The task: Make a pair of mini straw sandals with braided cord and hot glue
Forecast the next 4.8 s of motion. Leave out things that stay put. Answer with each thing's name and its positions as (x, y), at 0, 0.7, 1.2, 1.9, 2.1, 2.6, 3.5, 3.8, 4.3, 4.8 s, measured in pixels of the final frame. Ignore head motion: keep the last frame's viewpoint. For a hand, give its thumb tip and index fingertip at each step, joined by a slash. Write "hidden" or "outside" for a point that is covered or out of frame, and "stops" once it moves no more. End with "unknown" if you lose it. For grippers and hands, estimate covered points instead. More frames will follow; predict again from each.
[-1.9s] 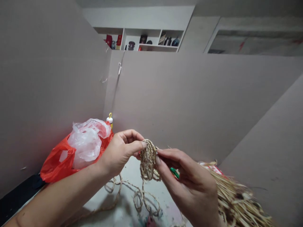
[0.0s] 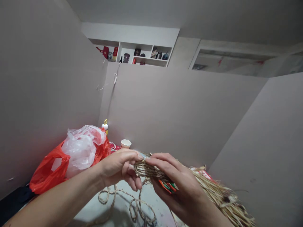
coiled straw sandal sole with trailing braided cord: (151, 170) (156, 174) (163, 173) (153, 178) (151, 179) (155, 181) (152, 179) stops
left hand: (144, 159)/(144, 166) (150, 162)/(150, 170) (153, 167)/(150, 167) (154, 171)/(148, 170) (155, 166)/(149, 168) (159, 174)/(155, 168) (157, 173)/(155, 173) (158, 173)/(155, 172) (158, 175)/(158, 173) (157, 172)/(156, 173)
right hand: (156, 176)/(145, 163) (161, 178)/(153, 167) (163, 177)/(156, 168) (156, 168)/(154, 169) (156, 167)/(155, 172) (157, 165)/(156, 171) (169, 171)/(158, 164) (166, 178)/(154, 169) (169, 173)/(161, 156) (166, 173)/(157, 152)

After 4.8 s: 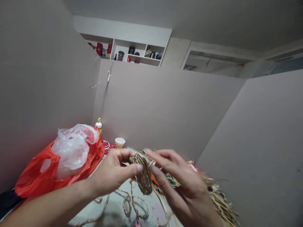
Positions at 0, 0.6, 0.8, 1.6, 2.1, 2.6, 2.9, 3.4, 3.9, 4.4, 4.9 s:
coiled straw sandal sole with trailing braided cord: (143, 174) (134, 156) (134, 156) (136, 158) (146, 175) (139, 164) (134, 166) (138, 171) (138, 174) (136, 171) (135, 171)
left hand: (147, 168)/(147, 169) (138, 153)/(134, 148) (142, 159)/(139, 155) (142, 162)/(141, 158) (151, 172)/(156, 177) (146, 163)/(149, 161) (142, 161)/(142, 160) (142, 161)/(139, 164) (146, 164)/(141, 167) (143, 161)/(137, 164) (142, 163)/(138, 165)
right hand: (155, 169)/(147, 149) (139, 166)/(140, 162) (140, 165)/(139, 162) (147, 167)/(139, 163) (156, 164)/(141, 156) (148, 156)/(148, 157) (146, 159)/(145, 161) (144, 161)/(144, 164) (145, 166)/(146, 169) (147, 159)/(145, 158) (140, 158)/(142, 164)

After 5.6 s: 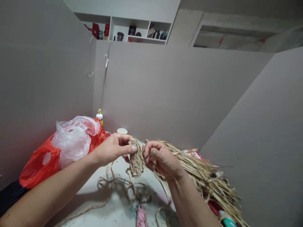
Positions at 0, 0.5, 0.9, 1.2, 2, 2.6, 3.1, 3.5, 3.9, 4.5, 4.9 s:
coiled straw sandal sole with trailing braided cord: (136, 158) (132, 147) (141, 137) (137, 138) (131, 133) (140, 158) (134, 148) (131, 143) (130, 161) (131, 153) (131, 144)
left hand: (141, 150)/(137, 153) (135, 139)/(132, 141) (133, 135)/(136, 133) (140, 144)/(141, 148) (137, 138)/(135, 143) (139, 160)/(146, 156) (140, 143)/(140, 148) (136, 137)/(136, 143) (136, 140)/(136, 139) (130, 133)/(132, 131) (123, 126)/(123, 128)
right hand: (148, 149)/(146, 156) (141, 163)/(132, 152) (136, 151)/(134, 150) (131, 152)/(128, 150) (131, 144)/(127, 149) (139, 169)/(144, 182) (141, 150)/(132, 150) (126, 150)/(123, 153) (125, 168)/(126, 180) (132, 158)/(134, 167) (138, 156)/(137, 159)

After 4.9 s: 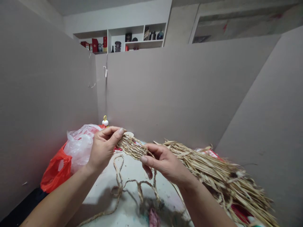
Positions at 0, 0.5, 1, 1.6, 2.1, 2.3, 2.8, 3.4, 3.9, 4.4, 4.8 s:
coiled straw sandal sole with trailing braided cord: (133, 147) (144, 145) (139, 161) (124, 139) (125, 141) (129, 147) (131, 155) (147, 148) (175, 135) (207, 121) (156, 144)
left hand: (123, 130)/(124, 133) (133, 141)/(132, 147) (150, 158)/(154, 171) (125, 131)/(127, 138) (129, 133)/(129, 140) (135, 138)/(131, 145) (141, 151)/(141, 153) (141, 145)/(140, 148) (135, 185)/(138, 187) (129, 129)/(135, 123) (153, 151)/(153, 149)
right hand: (139, 158)/(140, 160) (154, 138)/(150, 142) (144, 151)/(142, 153) (132, 152)/(128, 152) (140, 143)/(140, 152) (153, 136)/(154, 143) (157, 137)/(160, 137) (153, 154)/(156, 157) unknown

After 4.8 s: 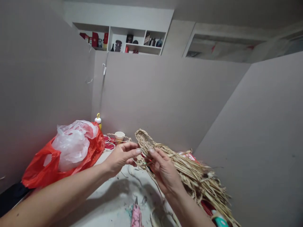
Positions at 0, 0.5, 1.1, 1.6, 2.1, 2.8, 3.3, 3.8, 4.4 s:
coiled straw sandal sole with trailing braided cord: (145, 144) (131, 148) (134, 162) (135, 168) (129, 169) (129, 169) (129, 169) (129, 167) (124, 148)
pink hot glue gun: (136, 217) (136, 217) (136, 217) (136, 217) (136, 217) (136, 217) (136, 217) outside hidden
left hand: (143, 151)/(143, 149) (132, 146)/(128, 149) (138, 160)/(133, 158) (138, 168)/(135, 167) (133, 154)/(134, 151) (144, 188)/(146, 188) (134, 162)/(134, 159) (129, 176)/(126, 172) (126, 149)/(123, 148)
right hand: (149, 150)/(151, 152) (170, 153)/(159, 149) (169, 158)/(174, 179) (163, 164)/(164, 171) (157, 166)/(158, 174) (142, 203)/(146, 219) (170, 213)/(163, 200) outside unknown

